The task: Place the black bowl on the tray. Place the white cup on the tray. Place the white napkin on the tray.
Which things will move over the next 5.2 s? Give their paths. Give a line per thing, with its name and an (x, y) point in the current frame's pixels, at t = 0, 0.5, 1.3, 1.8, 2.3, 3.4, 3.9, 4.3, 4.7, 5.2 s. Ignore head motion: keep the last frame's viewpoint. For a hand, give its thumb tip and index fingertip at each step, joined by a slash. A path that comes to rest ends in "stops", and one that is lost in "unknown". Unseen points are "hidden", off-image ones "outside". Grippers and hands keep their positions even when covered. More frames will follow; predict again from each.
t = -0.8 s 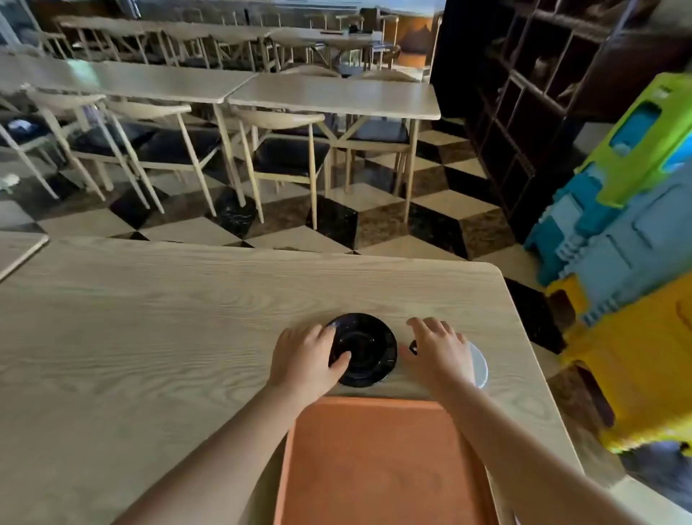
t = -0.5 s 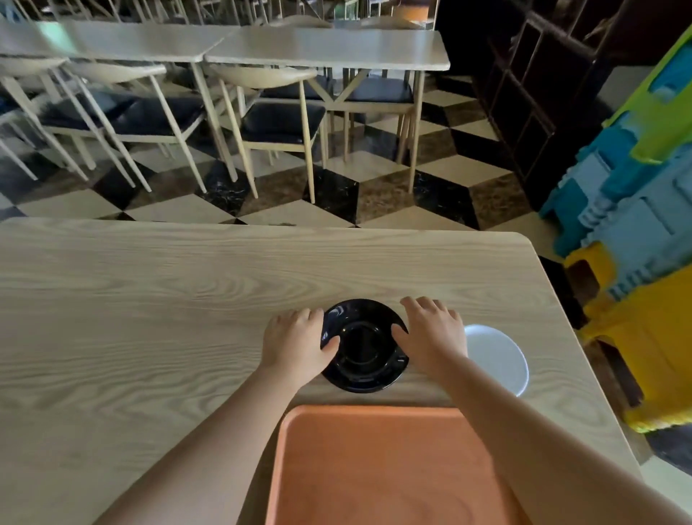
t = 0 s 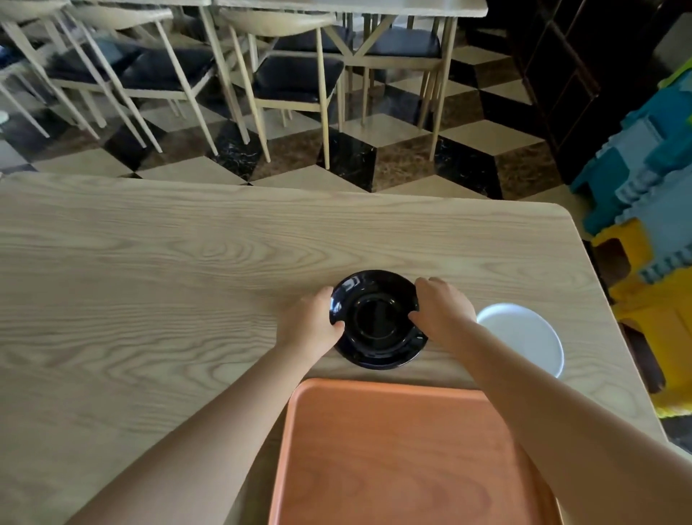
black shallow bowl: (378, 319) (352, 343) (349, 447) stops
white cup with black handle: (519, 343) (519, 343) (519, 343) (519, 343) (519, 343) (503, 427) stops
left hand: (338, 319)/(337, 303) (287, 350)/(291, 325) (282, 449)/(295, 413) (288, 422)/(291, 407) (469, 376)/(487, 324) (472, 475)/(457, 429) (480, 462)/(458, 424) (534, 520)/(527, 447) outside outside
right hand: (418, 309)/(421, 296) (410, 326)/(394, 298) (411, 448)/(396, 412) (421, 436)/(412, 407) (515, 407)/(522, 358) (534, 488)/(535, 457) (537, 486)/(541, 454) (583, 512)/(584, 473) outside outside

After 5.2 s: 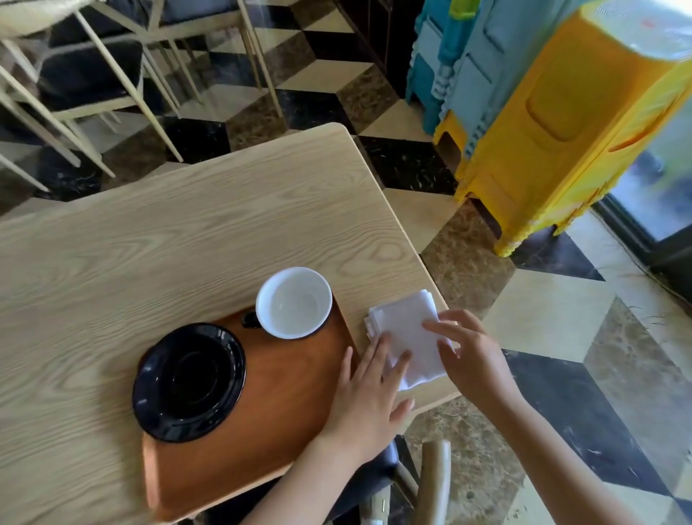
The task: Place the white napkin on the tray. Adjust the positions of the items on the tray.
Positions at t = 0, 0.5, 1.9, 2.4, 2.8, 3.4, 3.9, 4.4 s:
black shallow bowl: (189, 382) (189, 382) (189, 382) (189, 382) (196, 404) (191, 409) stops
folded white napkin: (409, 340) (370, 360) (317, 396) stops
left hand: (411, 394)/(405, 346) (357, 393)/(322, 350) (291, 441)/(282, 391) (195, 471)/(187, 426) (193, 512)/(189, 462) (208, 457)/(201, 406) (276, 317)/(259, 278) (254, 322)/(253, 295)
right hand: (443, 342)/(423, 326) (402, 358)/(383, 337) (309, 427)/(312, 393) (239, 434)/(228, 400) (252, 467)/(235, 434) (257, 420)/(243, 391) (320, 303)/(321, 267) (325, 304)/(307, 274)

